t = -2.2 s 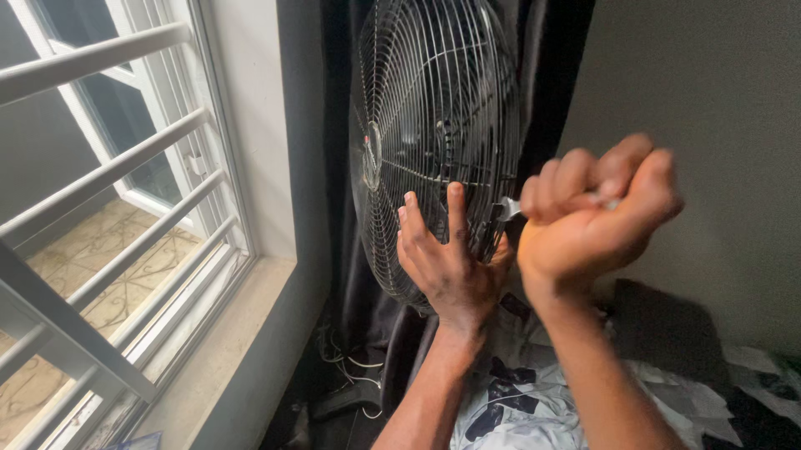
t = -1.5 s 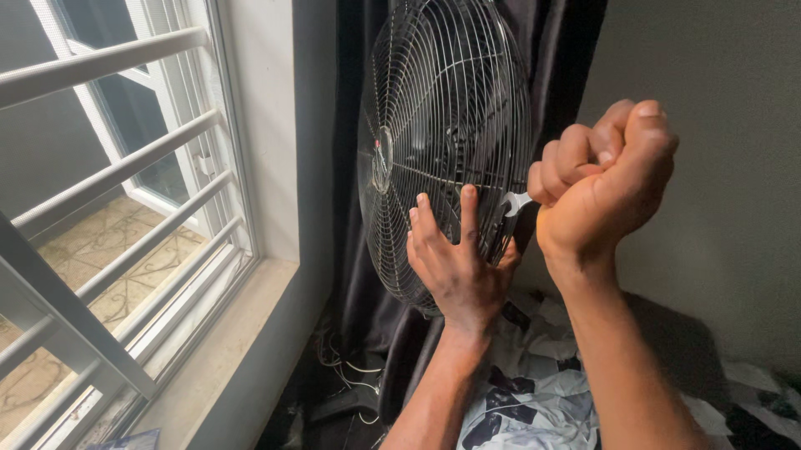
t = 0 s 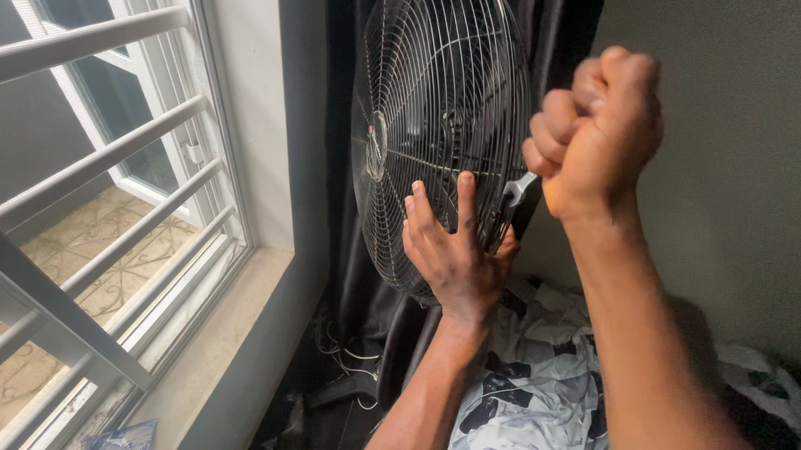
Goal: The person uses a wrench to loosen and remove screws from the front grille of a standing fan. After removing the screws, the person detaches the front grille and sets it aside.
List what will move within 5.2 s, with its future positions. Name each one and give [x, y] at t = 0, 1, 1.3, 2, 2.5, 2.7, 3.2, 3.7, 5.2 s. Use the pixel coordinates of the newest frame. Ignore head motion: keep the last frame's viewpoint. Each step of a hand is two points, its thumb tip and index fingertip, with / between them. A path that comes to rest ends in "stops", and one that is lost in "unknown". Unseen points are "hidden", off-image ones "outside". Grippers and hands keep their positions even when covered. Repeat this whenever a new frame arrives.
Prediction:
silver open-ended wrench: [557, 156] [556, 161] [545, 156] [543, 151] [544, 173] [557, 197] [546, 157] [534, 165] [506, 302]
right hand: [638, 44]/[605, 109] [625, 60]/[607, 121] [590, 49]/[597, 102] [603, 39]/[597, 99] [602, 73]/[590, 140] [647, 134]/[606, 198] [590, 50]/[596, 113] [557, 72]/[566, 118] [510, 191]/[478, 232]

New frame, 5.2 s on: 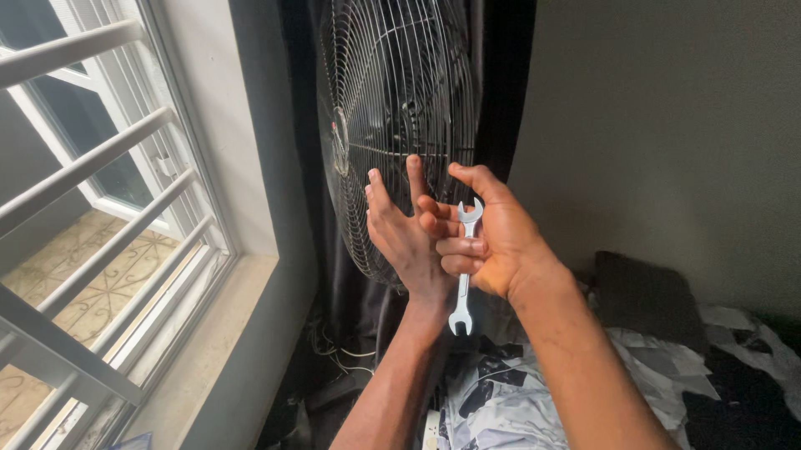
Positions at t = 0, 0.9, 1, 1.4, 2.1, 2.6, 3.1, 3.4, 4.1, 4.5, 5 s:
silver open-ended wrench: [466, 269] [445, 270] [449, 271] [563, 380] [478, 290] [491, 287] [491, 282] [478, 290] [480, 283] [471, 308] [444, 335]
left hand: [456, 206]/[407, 165] [448, 195]/[418, 159] [458, 197]/[418, 160] [463, 204]/[414, 153] [455, 209]/[393, 175] [467, 232]/[384, 202] [332, 240]/[340, 248] [343, 239]/[389, 246] [353, 246]/[402, 254] [411, 302]/[440, 322] [405, 311]/[417, 324]
right hand: [460, 166]/[435, 206] [467, 182]/[462, 200] [469, 188]/[469, 208] [569, 288]/[562, 329] [467, 185]/[433, 206] [454, 191]/[433, 219] [467, 174]/[432, 219] [453, 178]/[421, 210] [448, 188]/[426, 220] [518, 225]/[499, 259] [468, 304]/[448, 317]

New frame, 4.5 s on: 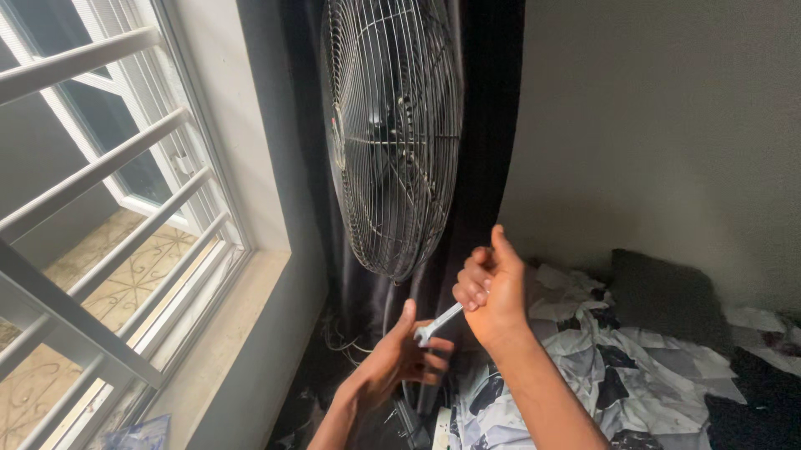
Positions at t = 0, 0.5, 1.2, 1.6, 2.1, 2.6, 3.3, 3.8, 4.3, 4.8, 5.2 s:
silver open-ended wrench: [456, 309] [432, 335] [415, 325] [425, 316] [415, 309] [411, 314] [408, 310] [415, 311] [422, 312] [404, 297] [400, 293]
standing fan with wire grille: [393, 129] [393, 129] [393, 129] [393, 129] [393, 165] [402, 175] [404, 176] [404, 168] [403, 157] [406, 167] [404, 173]
left hand: [401, 303]/[432, 323] [393, 312]/[406, 324] [362, 308]/[375, 316] [340, 265]/[371, 283] [348, 232]/[393, 239] [349, 234]/[391, 249] [347, 233]/[393, 247] [344, 235]/[396, 250] [360, 284]/[385, 282] [409, 294]/[393, 286] [407, 290]/[389, 277]
right hand: [502, 228]/[483, 262] [456, 306]/[438, 318] [418, 331]/[405, 334] [415, 319]/[417, 310] [416, 312]/[411, 312] [414, 320]/[408, 304] [409, 313]/[397, 311] [426, 312]/[409, 290] [425, 316]/[408, 321] [414, 303]/[396, 308] [416, 303]/[402, 319]

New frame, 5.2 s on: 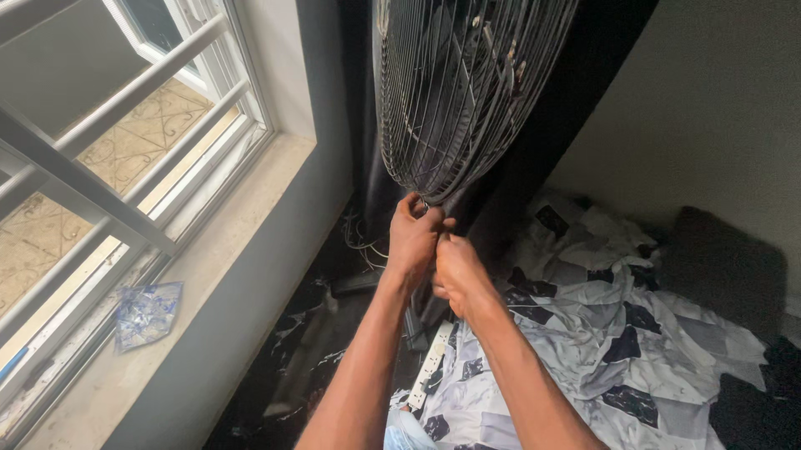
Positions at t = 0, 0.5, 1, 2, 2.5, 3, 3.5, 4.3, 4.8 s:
silver open-ended wrench: [429, 212] [429, 210] [429, 210] [429, 210] [427, 212] [430, 215] [424, 211] [438, 223] [442, 235]
standing fan with wire grille: [466, 66] [463, 70] [452, 110] [450, 104] [447, 95] [456, 85] [443, 76] [452, 75] [452, 75]
left hand: [438, 211]/[421, 192] [439, 207]/[430, 184] [443, 207]/[431, 191] [443, 206]/[434, 196] [439, 213]/[440, 195] [441, 215]/[443, 203] [436, 210]/[436, 181] [447, 217]/[449, 240] [429, 202]/[444, 227]
right hand: [446, 227]/[427, 241] [443, 230]/[426, 240] [440, 232]/[434, 244] [439, 241]/[425, 250] [441, 239]/[424, 254] [442, 235]/[432, 243] [438, 231]/[440, 248] [435, 236]/[434, 241] [444, 251]/[445, 228]

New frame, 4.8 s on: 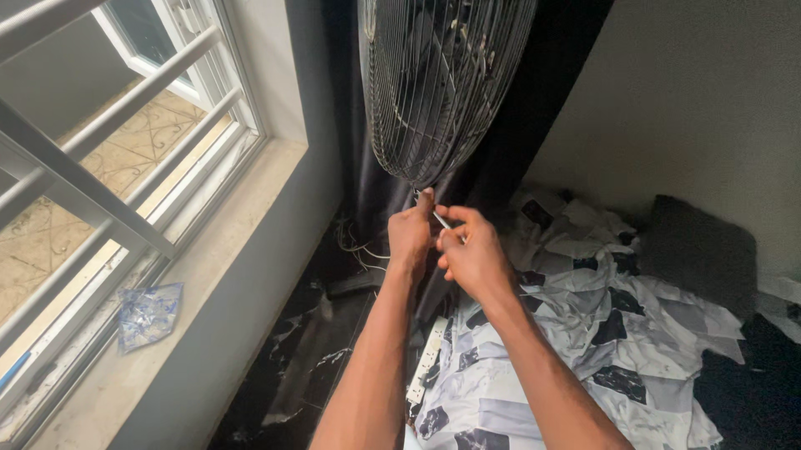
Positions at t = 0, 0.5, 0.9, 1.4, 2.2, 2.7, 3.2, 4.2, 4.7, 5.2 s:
silver open-ended wrench: [441, 220] [431, 210] [438, 212] [438, 212] [444, 211] [433, 210] [422, 194] [420, 194] [426, 200] [430, 207]
left hand: [427, 190]/[442, 213] [421, 190]/[445, 206] [423, 191]/[442, 210] [426, 194]/[445, 202] [437, 206]/[448, 199] [430, 204]/[443, 203] [425, 211]/[439, 211] [430, 198]/[444, 200] [451, 210]/[457, 191] [436, 207]/[450, 204]
right hand: [444, 233]/[443, 213] [436, 227]/[432, 216] [443, 224]/[447, 217] [456, 208]/[449, 219] [455, 200]/[454, 207] [445, 213]/[442, 216] [414, 195]/[407, 208] [427, 179]/[427, 204] [434, 166]/[435, 202] [441, 199]/[438, 206]

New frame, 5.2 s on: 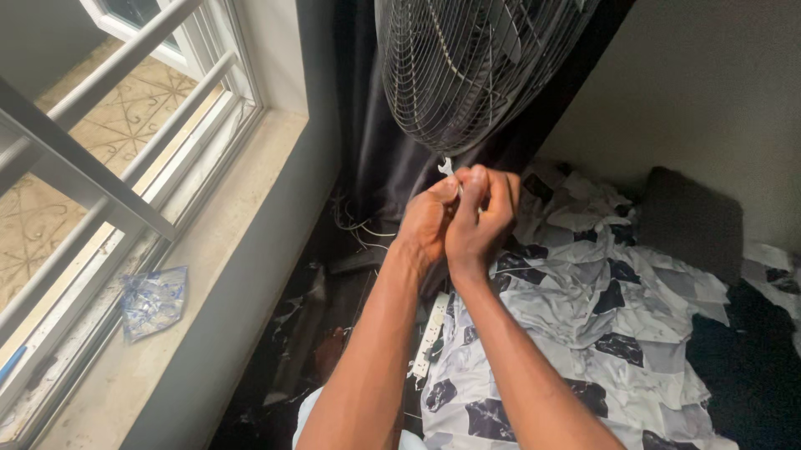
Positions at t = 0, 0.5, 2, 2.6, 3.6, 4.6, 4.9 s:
silver open-ended wrench: [454, 181] [461, 199] [439, 157] [440, 189] [427, 178] [452, 179] [447, 174]
left hand: [455, 182]/[469, 179] [453, 195]/[471, 189] [431, 160]/[440, 161] [427, 162]/[428, 161] [415, 152]/[420, 147] [425, 182]/[426, 175] [429, 173]/[429, 166]
right hand: [476, 171]/[469, 179] [467, 210]/[460, 227] [447, 160]/[448, 166] [447, 165]/[431, 167] [427, 154]/[420, 150] [461, 189]/[454, 181] [452, 176]/[449, 171]

